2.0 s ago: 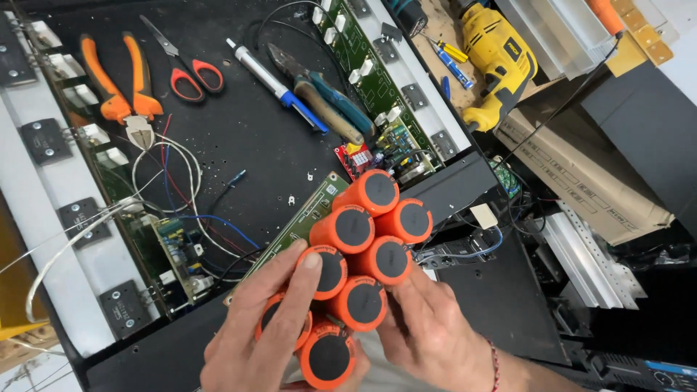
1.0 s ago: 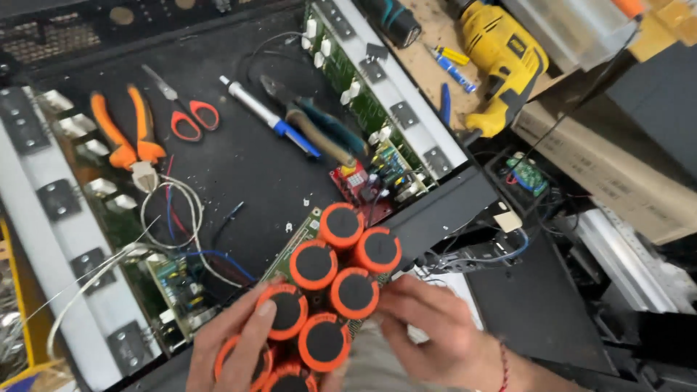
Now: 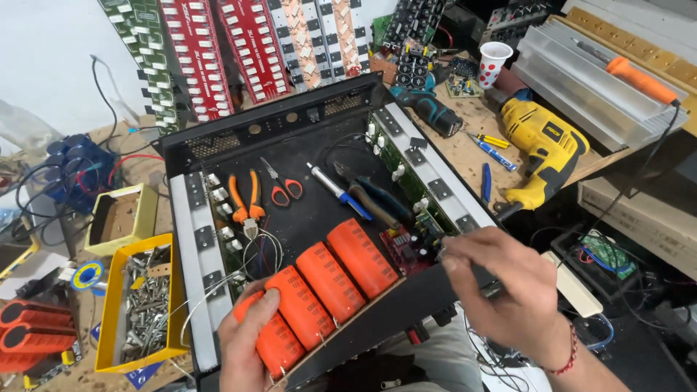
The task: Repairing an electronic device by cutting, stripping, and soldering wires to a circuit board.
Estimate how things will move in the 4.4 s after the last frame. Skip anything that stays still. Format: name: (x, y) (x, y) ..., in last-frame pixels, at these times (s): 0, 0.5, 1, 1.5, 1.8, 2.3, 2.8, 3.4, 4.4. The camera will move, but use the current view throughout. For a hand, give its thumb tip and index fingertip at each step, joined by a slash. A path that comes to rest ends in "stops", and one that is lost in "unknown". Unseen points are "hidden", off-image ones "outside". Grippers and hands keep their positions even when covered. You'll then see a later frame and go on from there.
circuit board with orange capacitors: (321, 296) (352, 320) (365, 330) (366, 334) (367, 334) (363, 321) (347, 307) (347, 298) (330, 232)
left hand: (272, 292)/(276, 280) (371, 375)/(311, 306) (383, 373)/(330, 318) (338, 346)/(330, 319) (375, 382)/(336, 321) (372, 364)/(326, 302) (320, 306)/(309, 276) (303, 278)/(313, 269) (307, 222)/(292, 220)
right hand: (447, 259)/(445, 248) (400, 334)/(389, 324) (401, 347)/(393, 335) (402, 352)/(397, 344) (396, 360)/(408, 364) (434, 333)/(428, 321) (447, 304)/(441, 292) (435, 303)/(431, 285) (381, 210)/(378, 218)

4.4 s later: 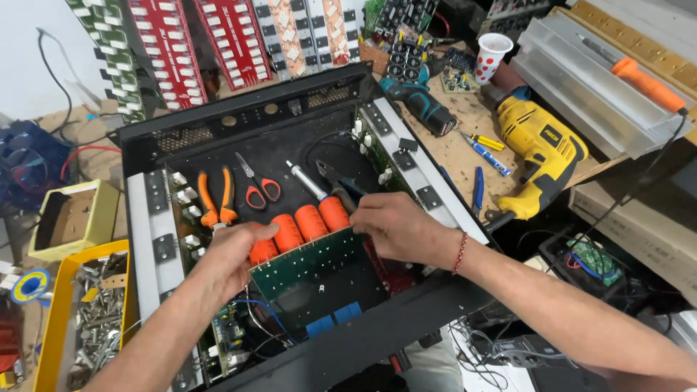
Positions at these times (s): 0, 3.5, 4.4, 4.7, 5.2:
circuit board with orange capacitors: (305, 244) (323, 248) (315, 248) stops
orange-handled soldering iron: (637, 77) hidden (581, 226) (545, 242) (520, 233)
thin solder wire: (170, 304) (170, 304) (189, 301) (193, 299) (179, 310)
left hand: (279, 232)/(264, 226) (321, 264)/(321, 237) (182, 308)/(176, 286) (179, 310)/(187, 292) (153, 337)/(175, 305)

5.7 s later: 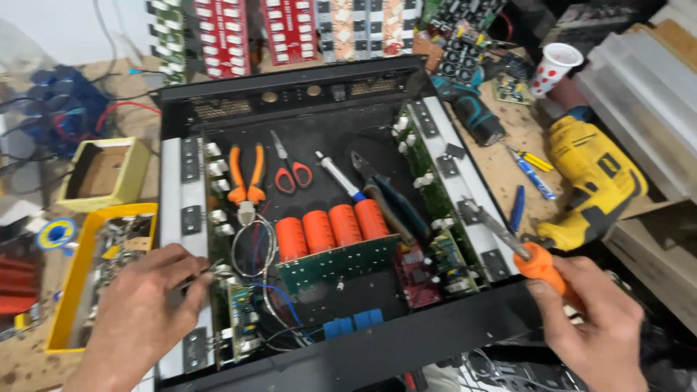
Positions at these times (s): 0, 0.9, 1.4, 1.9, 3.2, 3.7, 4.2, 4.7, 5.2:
orange-handled soldering iron: (536, 264) (458, 261) (444, 255) stops
thin solder wire: (216, 269) (323, 269) (332, 259) (333, 258) (336, 255) (337, 255) (337, 255) stops
left hand: (204, 277)/(208, 271) (316, 270)/(320, 262) (321, 263)/(324, 257) (325, 263)/(325, 256) (328, 259)/(330, 256) stops
right hand: (534, 280)/(543, 264) (470, 270)/(471, 251) (458, 260)/(452, 239) (454, 257)/(451, 240) (451, 260)/(451, 242) stops

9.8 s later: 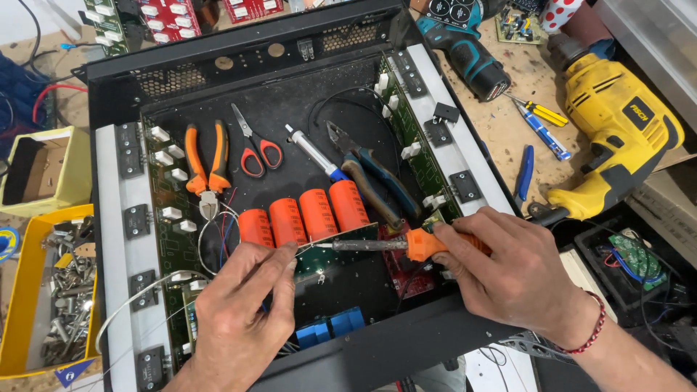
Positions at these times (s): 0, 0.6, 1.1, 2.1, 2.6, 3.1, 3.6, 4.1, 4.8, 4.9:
circuit board with orange capacitors: (307, 223) (307, 223) (307, 223) (307, 223) (307, 223) (307, 223) (312, 234) (293, 203) (274, 206) (274, 206)
orange-handled soldering iron: (423, 244) (424, 244) (423, 244) outside outside hidden hidden hidden outside outside
thin solder wire: (298, 252) (300, 251) (303, 250) (204, 264) (157, 271) stops
small metal terminal lug: (321, 279) (321, 279) (321, 279) (321, 279) (321, 279) (321, 279) (321, 279) (314, 279) (298, 280) (295, 280)
right hand: (435, 253)/(435, 233) (436, 251)/(437, 231) (435, 253)/(435, 230) outside outside outside (394, 263)/(391, 260) (329, 275)/(313, 277) (313, 278)/(295, 276) (281, 282)/(274, 282)

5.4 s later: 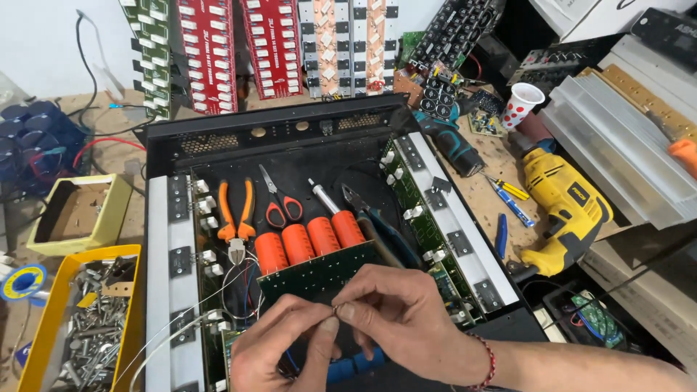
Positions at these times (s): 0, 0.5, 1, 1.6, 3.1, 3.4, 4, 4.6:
combination pliers with teal and tan handles: (372, 223) (367, 215) (387, 194) (391, 311) (397, 338) (397, 329) (397, 335) (405, 315)
small metal terminal lug: (335, 309) (309, 288) (301, 289) (309, 311) (322, 334) (314, 330) (316, 336) (318, 344)
left hand: (333, 313)/(339, 319) (304, 294)/(308, 311) (297, 296)/(302, 305) (298, 322)/(298, 342) (319, 333)/(323, 354) (307, 331)/(309, 353) (307, 337)/(302, 364) (310, 343)/(309, 366)
right hand: (343, 306)/(334, 309) (380, 253)/(388, 242) (376, 228)/(392, 229) (404, 353)/(415, 329) (425, 367)/(427, 346) (418, 370)/(434, 347) (420, 370)/(422, 343) (426, 345)/(441, 326)

